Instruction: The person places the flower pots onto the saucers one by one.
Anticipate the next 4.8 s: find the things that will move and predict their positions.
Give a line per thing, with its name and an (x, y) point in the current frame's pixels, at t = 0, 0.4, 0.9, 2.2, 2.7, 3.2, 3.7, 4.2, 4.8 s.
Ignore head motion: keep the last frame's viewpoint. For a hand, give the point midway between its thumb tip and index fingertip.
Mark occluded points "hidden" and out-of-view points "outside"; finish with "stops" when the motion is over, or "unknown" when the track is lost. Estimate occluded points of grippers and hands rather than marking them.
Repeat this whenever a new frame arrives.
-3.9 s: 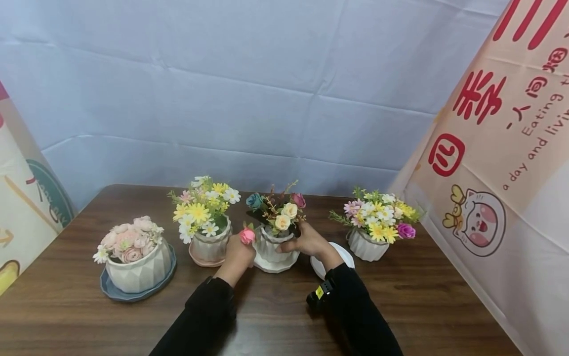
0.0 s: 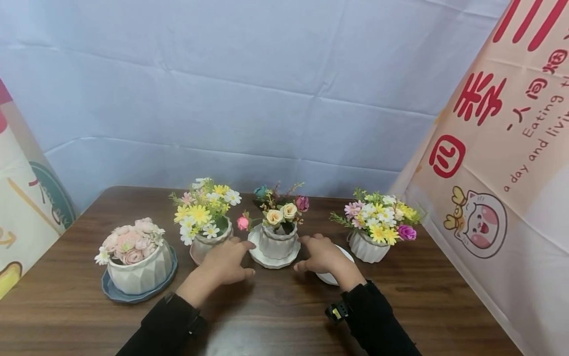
left hand: (261, 259) (262, 266) (262, 267) (304, 277) (315, 275) (319, 276) (323, 277) (321, 276) (319, 272)
right hand: (303, 252) (302, 255) (303, 256) (340, 250) (359, 251) (374, 253) (394, 243) (381, 235) (380, 235)

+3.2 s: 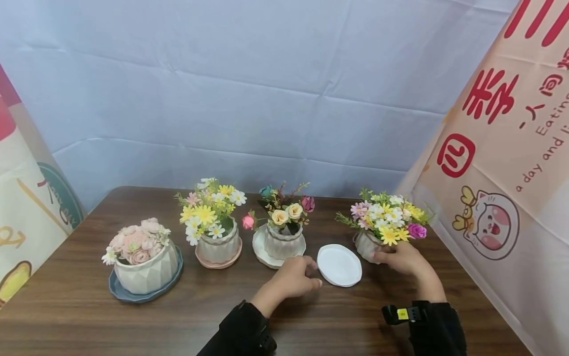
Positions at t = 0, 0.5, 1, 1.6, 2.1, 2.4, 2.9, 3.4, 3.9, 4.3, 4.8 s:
left hand: (325, 277) (329, 278) (327, 277) (325, 273) (327, 270) (327, 266) (323, 256) (323, 255) (325, 258) (324, 256) (327, 260)
right hand: (381, 254) (401, 244) (388, 236) (387, 236) (387, 237) (387, 237) (387, 238) (385, 237) (384, 236) (386, 231) (389, 227)

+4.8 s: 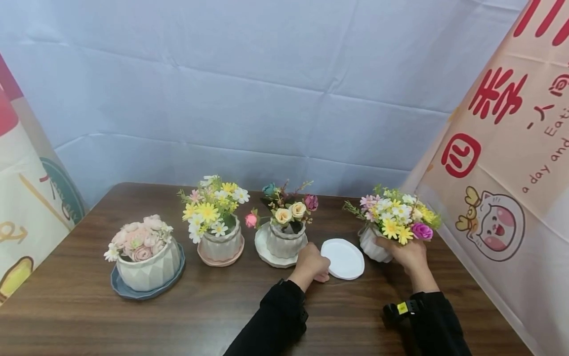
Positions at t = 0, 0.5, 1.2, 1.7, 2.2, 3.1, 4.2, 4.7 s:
white pot with daisies and a purple flower: (389, 226) (385, 224) (367, 231) (352, 238) (348, 241) hidden (352, 239) (352, 239)
right hand: (392, 226) (390, 225) (373, 232) (361, 236) (354, 241) unknown

